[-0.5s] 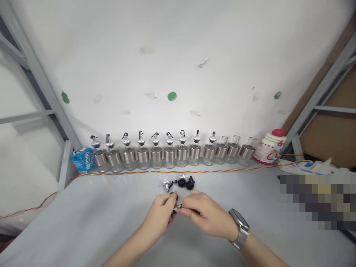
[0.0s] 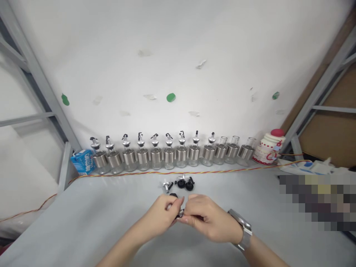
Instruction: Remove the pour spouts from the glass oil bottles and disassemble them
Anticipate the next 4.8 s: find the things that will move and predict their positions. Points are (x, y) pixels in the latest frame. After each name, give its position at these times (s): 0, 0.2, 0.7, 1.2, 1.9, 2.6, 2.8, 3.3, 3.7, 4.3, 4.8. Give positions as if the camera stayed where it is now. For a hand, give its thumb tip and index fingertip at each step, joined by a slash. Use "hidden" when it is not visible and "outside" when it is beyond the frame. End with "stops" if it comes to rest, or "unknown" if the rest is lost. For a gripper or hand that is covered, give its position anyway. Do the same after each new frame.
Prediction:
chrome pour spout: (180, 213) (182, 207) (181, 200) (178, 209) (178, 200) (174, 213) (174, 209) (175, 199) (168, 191) (178, 206) (180, 203)
black spout lever: hidden hidden hidden hidden hidden (179, 218) hidden hidden hidden (181, 212) (184, 206)
left hand: (187, 197)/(177, 216) (183, 191)/(175, 209) (180, 195)/(178, 207) (179, 198)/(175, 212) (177, 196)/(176, 211) (175, 190)/(175, 204) (173, 191)/(173, 203) (177, 197)/(177, 195) (174, 190)/(172, 187) (178, 193)/(180, 196) (178, 192)/(181, 197)
right hand: (183, 218)/(192, 230) (184, 212)/(193, 223) (181, 213)/(187, 208) (180, 215)/(187, 217) (181, 203)/(185, 207) (177, 222)/(186, 225) (178, 214)/(182, 224) (183, 200)/(180, 203) (183, 202)/(176, 200) (188, 208)/(183, 217) (191, 201)/(186, 210)

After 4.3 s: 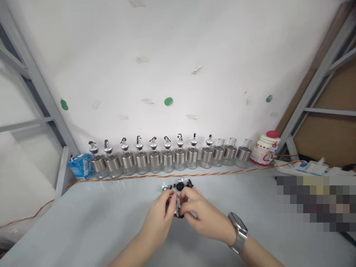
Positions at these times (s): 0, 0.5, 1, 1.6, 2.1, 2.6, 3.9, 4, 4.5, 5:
chrome pour spout: (176, 209) (178, 207) (176, 215) (165, 187) (159, 187) (174, 195) (179, 200) (179, 203) (180, 200) (182, 204)
black spout lever: (180, 216) (183, 209) (182, 220) (170, 198) (160, 179) (166, 188) (175, 200) (173, 202) hidden hidden
left hand: (176, 196)/(179, 200) (177, 196)/(179, 200) (179, 206)/(178, 201) (162, 184)/(167, 179) (163, 182)/(165, 184) (171, 189)/(174, 181) (170, 192)/(172, 192) (172, 193)/(174, 194) (179, 201)/(179, 189) (177, 198)/(181, 192)
right hand: (187, 211)/(182, 220) (189, 204)/(185, 214) (193, 198)/(187, 203) (187, 201)/(171, 183) (188, 201)/(171, 184) (175, 206)/(172, 197) (178, 206)/(174, 193) (177, 207)/(174, 196) (181, 206)/(177, 198) (180, 206)/(180, 207)

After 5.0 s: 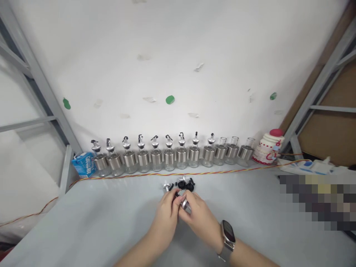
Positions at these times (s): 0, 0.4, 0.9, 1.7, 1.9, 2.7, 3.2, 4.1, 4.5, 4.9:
glass oil bottle with steel sleeve: (208, 154) (208, 154) (208, 154) (208, 154) (208, 154) (208, 154) (208, 154) (208, 150) (183, 180) (169, 204)
chrome pour spout: (184, 202) (184, 199) (184, 206) (188, 193) (184, 195) hidden hidden (175, 187) stops
chrome pour spout: (211, 139) (211, 139) (211, 139) (211, 139) (211, 139) (211, 139) (211, 139) (210, 140) (187, 162) (170, 185)
black rubber stopper: (174, 200) (174, 200) (174, 200) (174, 200) (172, 200) (173, 187) (171, 184) (168, 186) stops
pile of black and chrome spout parts: (181, 184) (181, 184) (181, 184) (181, 184) (181, 184) (174, 183) (169, 182) stops
left hand: (179, 197)/(182, 191) (180, 197)/(180, 185) (178, 203)/(181, 194) (166, 185)/(168, 186) (165, 186)/(166, 185) (170, 191)/(167, 173) (168, 188)/(167, 173) (176, 203)/(165, 172) (172, 191)/(165, 170) (178, 195)/(175, 179)
right hand: (182, 204)/(182, 205) (182, 203)/(182, 204) (181, 206)/(184, 210) (183, 197)/(185, 189) (180, 199)/(178, 178) (177, 196)/(176, 176) (174, 191)/(172, 173) (204, 150)/(213, 145) (183, 184)/(187, 169) (175, 218)/(175, 180)

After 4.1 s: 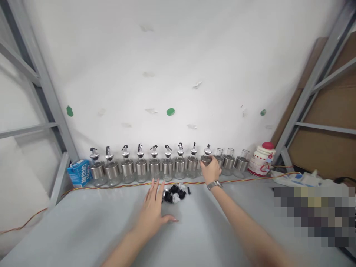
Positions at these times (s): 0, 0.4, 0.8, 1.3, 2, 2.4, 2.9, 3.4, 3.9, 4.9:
glass oil bottle with steel sleeve: (206, 161) (185, 191) (172, 217) (171, 219) (179, 244) (176, 233) (177, 233) (169, 250) (176, 251) (166, 215)
chrome pour spout: (208, 151) (188, 173) (173, 197) (172, 198) (185, 195) (182, 194) (182, 191) (190, 201) (192, 184) (155, 198)
left hand: (174, 216)/(164, 183) (172, 203)/(165, 180) (177, 207)/(175, 190) (182, 215)/(176, 195) (195, 259)/(189, 239) (187, 242)/(182, 225) (187, 239)/(182, 226) (175, 257)/(189, 260) outside/(194, 256) (165, 195)/(163, 192)
right hand: (202, 160)/(210, 156) (182, 196)/(187, 180) (175, 232)/(175, 191) (169, 203)/(170, 197) (177, 202)/(177, 207) (178, 196)/(184, 202) (180, 193)/(181, 198) (198, 209)/(180, 201) (196, 179)/(186, 192) (170, 233)/(167, 205)

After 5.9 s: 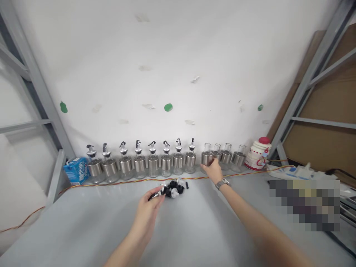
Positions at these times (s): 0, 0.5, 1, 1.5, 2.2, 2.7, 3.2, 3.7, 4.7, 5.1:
chrome pour spout: (157, 194) (157, 197) (165, 196) (166, 196) (174, 202) (171, 199) (173, 203) (165, 198) (173, 202) (173, 205)
left hand: (163, 195)/(162, 188) (167, 199)/(164, 190) (168, 193)/(168, 189) (171, 196)/(168, 192) (178, 205)/(182, 203) (172, 196)/(173, 193) (177, 206)/(170, 189) (171, 197)/(169, 188) (179, 208)/(177, 201) (180, 207)/(179, 210)
right hand: (202, 164)/(211, 159) (200, 166)/(210, 164) (201, 165)/(206, 171) (194, 169)/(188, 176) (177, 192)/(178, 203) (176, 206)/(174, 186) (179, 211)/(174, 203) (175, 211)/(172, 195) (182, 196)/(181, 201) (182, 199)/(181, 203)

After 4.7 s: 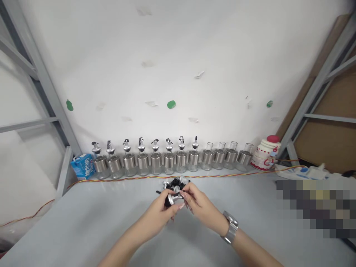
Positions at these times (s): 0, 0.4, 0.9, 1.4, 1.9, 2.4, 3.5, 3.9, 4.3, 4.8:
chrome pour spout: (175, 200) (175, 202) (178, 205) (179, 206) (179, 210) (177, 209) (168, 197) stops
left hand: (181, 205)/(179, 199) (182, 205)/(181, 207) (184, 207)/(185, 208) (184, 209)/(186, 214) (184, 212)/(186, 215) (186, 210)/(187, 214) (175, 198)/(177, 191) (175, 198)/(176, 192) (174, 198)/(175, 193) (176, 198)/(178, 195)
right hand: (184, 193)/(183, 198) (184, 196)/(184, 201) (187, 195)/(187, 202) (186, 198)/(192, 209) (186, 201)/(191, 211) (185, 201)/(190, 212) (191, 194)/(173, 185) (191, 195)/(173, 185) (184, 204)/(173, 184) (186, 202)/(173, 184)

